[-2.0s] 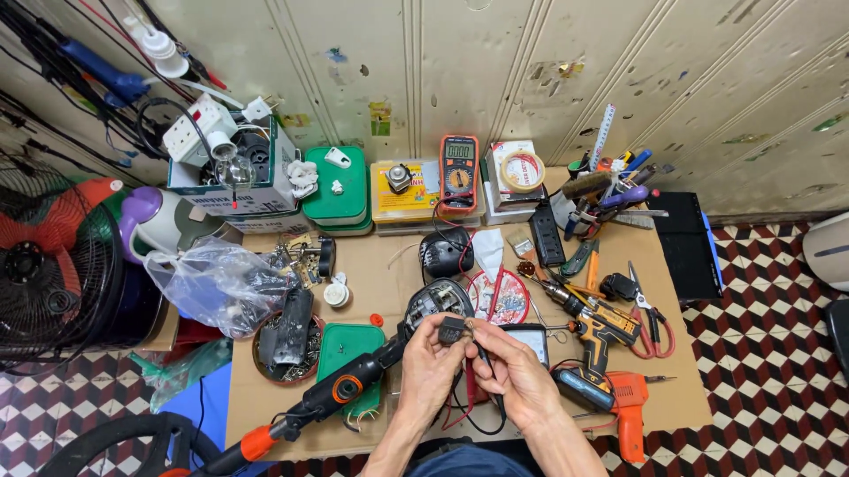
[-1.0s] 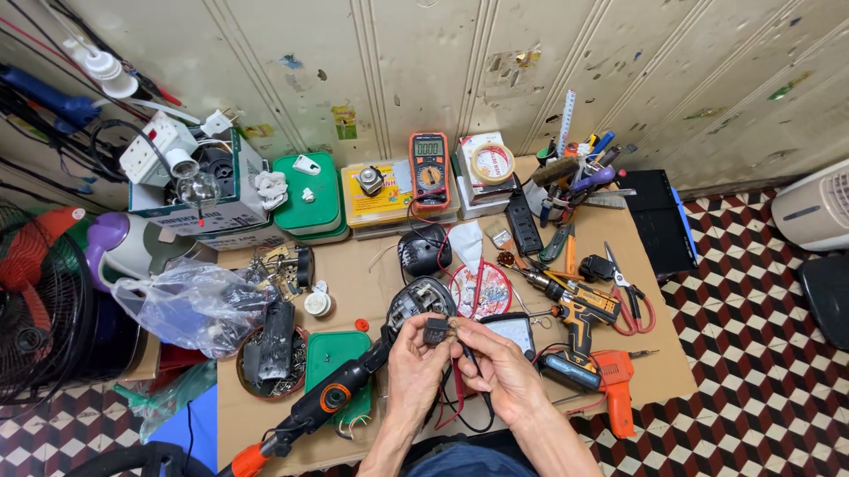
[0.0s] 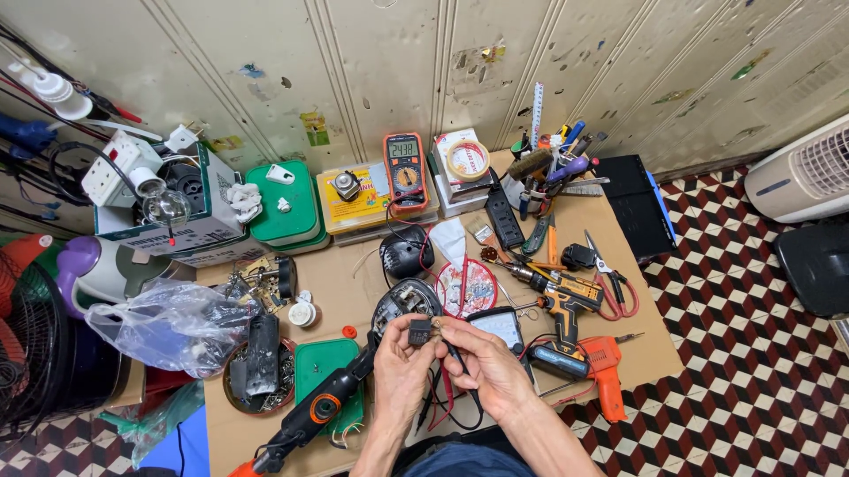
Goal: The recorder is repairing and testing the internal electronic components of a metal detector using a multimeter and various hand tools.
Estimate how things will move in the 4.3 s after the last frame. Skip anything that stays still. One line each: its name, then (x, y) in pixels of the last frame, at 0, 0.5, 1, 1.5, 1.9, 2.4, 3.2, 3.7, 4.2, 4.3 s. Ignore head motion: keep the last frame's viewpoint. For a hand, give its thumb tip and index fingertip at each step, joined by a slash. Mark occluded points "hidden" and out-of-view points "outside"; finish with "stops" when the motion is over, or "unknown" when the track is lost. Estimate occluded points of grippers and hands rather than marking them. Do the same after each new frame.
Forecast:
small black box capacitor: (419, 333) (416, 335) (415, 339) (415, 342) (414, 342) (413, 341) (412, 342) (417, 345) (401, 389) (400, 391)
black multimeter probe: (456, 356) (451, 357) (449, 360) (449, 363) (449, 364) (449, 363) (449, 364) (448, 366) (461, 421) (468, 418)
red multimeter probe: (447, 382) (443, 383) (442, 386) (441, 389) (442, 389) (442, 389) (444, 390) (447, 395) (444, 413) (450, 414)
left hand: (435, 340)/(423, 319) (431, 342)/(419, 325) (429, 345)/(417, 331) (428, 349)/(417, 333) (428, 348)/(417, 334) (428, 348)/(417, 334) (427, 346)/(416, 334) (429, 352)/(418, 337) (421, 392)/(410, 382) (421, 397)/(410, 386)
right hand: (450, 330)/(434, 323) (444, 333)/(429, 324) (443, 336)/(428, 328) (442, 339)/(429, 331) (442, 339)/(428, 331) (441, 339)/(428, 331) (440, 338)/(427, 330) (443, 345)/(430, 333) (446, 416)/(437, 408) (450, 428)/(442, 421)

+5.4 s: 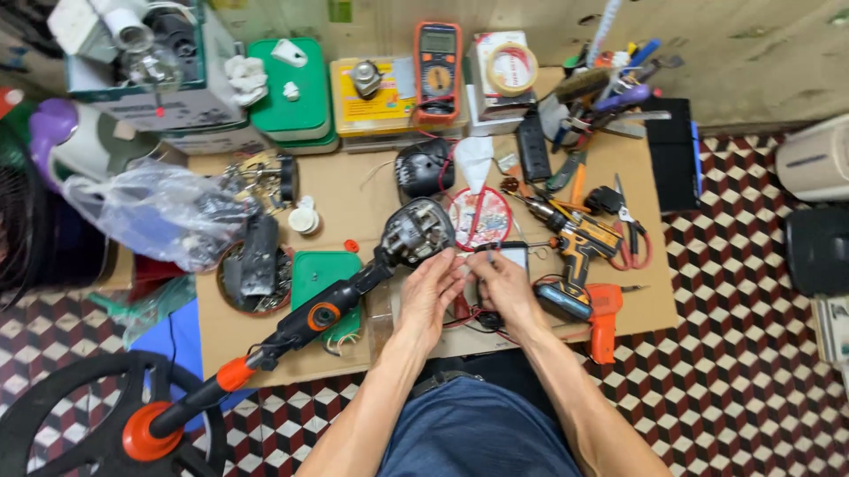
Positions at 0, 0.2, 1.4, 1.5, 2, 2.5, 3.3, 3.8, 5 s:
left hand: (448, 256)/(456, 255) (444, 256)/(452, 258) (441, 253)/(445, 252) (442, 253)/(445, 252) (441, 251)/(441, 247) (442, 244)/(447, 243) (460, 242)/(459, 231) (478, 221)/(476, 211) (466, 224)/(461, 219)
right hand: (475, 259)/(473, 266) (470, 268)/(470, 266) (453, 264)/(458, 266) (454, 264)/(458, 264) (457, 259)/(456, 254) (485, 262)/(476, 251) (578, 243)/(575, 240) (577, 208)/(579, 201) (569, 203)/(553, 219)

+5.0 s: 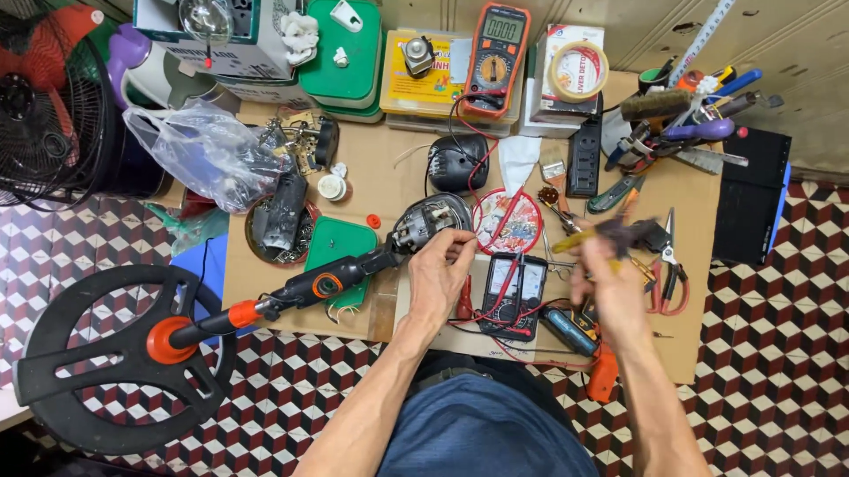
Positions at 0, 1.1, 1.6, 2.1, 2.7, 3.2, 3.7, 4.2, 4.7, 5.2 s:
yellow-handled wire stripper pliers: (597, 237) (494, 259) (495, 261) (496, 262) (554, 238) (514, 216) (512, 270) (498, 268) stops
right hand: (592, 249)/(573, 258) (497, 282)/(505, 242) (499, 277)/(506, 251) (497, 269)/(500, 258) (519, 252)/(521, 249) (486, 239)/(492, 228) (500, 273)/(514, 270) (487, 282)/(510, 262) stops

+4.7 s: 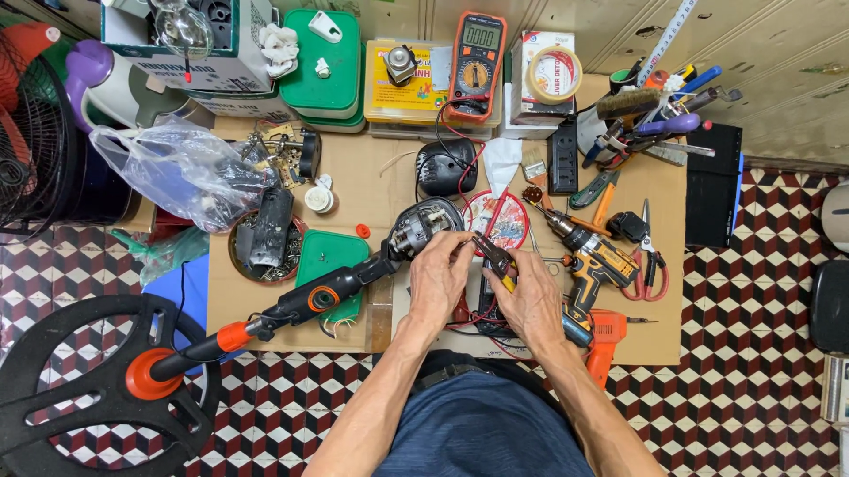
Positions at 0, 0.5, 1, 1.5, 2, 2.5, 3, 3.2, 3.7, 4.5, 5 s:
yellow-handled wire stripper pliers: (497, 261) (497, 262) (495, 261) (497, 262) (494, 261) (498, 262) (499, 260) (498, 260) (498, 260) (495, 261) (602, 239)
right hand: (486, 275)/(508, 254) (484, 277)/(506, 258) (481, 278)/(505, 257) (483, 280)/(510, 257) (479, 281)/(503, 256) (482, 276)/(504, 259) (485, 268)/(507, 261) (484, 269)/(506, 261) (485, 270)/(506, 259) (481, 264)/(490, 268) (577, 251)/(619, 237)

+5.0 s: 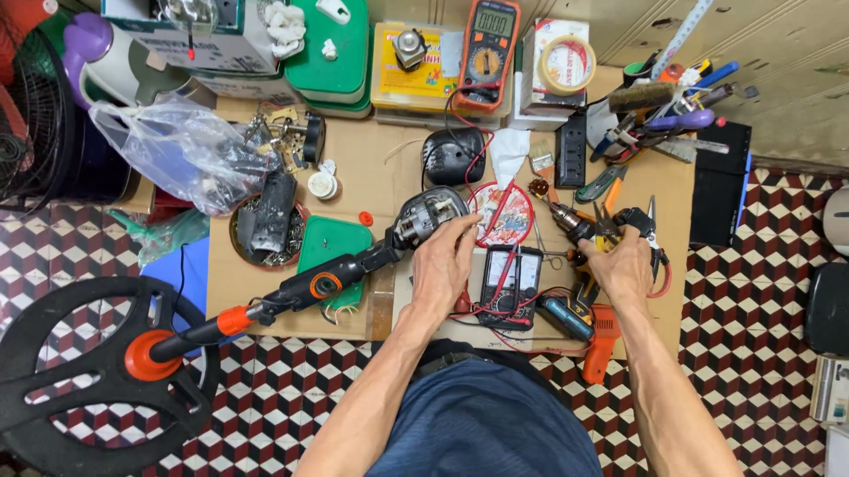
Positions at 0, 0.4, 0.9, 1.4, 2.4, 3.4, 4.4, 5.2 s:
black multimeter probe: hidden hidden (516, 269) (485, 284) (430, 313) (405, 311) (369, 310) (368, 311)
red multimeter probe: (507, 268) (507, 268) (507, 284) (427, 316) (328, 362) (321, 321) (338, 368) (343, 342)
yellow-handled wire stripper pliers: (605, 232) (552, 209) stops
left hand: (472, 230)/(473, 217) (390, 257)/(396, 238) (403, 322)/(418, 326) (413, 292)/(424, 284) (312, 331)/(322, 325) (335, 304)/(338, 307) (323, 308)/(345, 303) (338, 303)/(351, 296)
right hand: (581, 244)/(623, 230) (503, 264)/(525, 264) (507, 279)/(510, 269) (474, 295)/(466, 273) (421, 304)/(412, 292) (389, 321)/(385, 314) (362, 315)/(362, 305) (368, 314)/(368, 308)

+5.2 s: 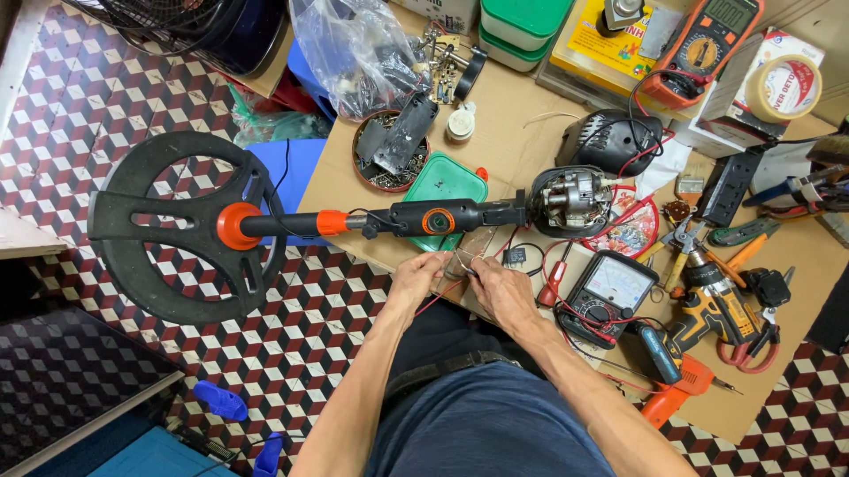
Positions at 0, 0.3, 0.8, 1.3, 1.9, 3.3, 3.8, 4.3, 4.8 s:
black multimeter probe: (474, 274) (472, 274) (473, 276) (477, 279) (650, 292) (642, 282) (638, 281) stops
right hand: (473, 277)/(476, 271) (472, 280)/(472, 270) (474, 281)/(475, 272) (473, 282)/(475, 273) (656, 264)/(648, 244) (647, 252)/(635, 238) (644, 254)/(630, 239) stops

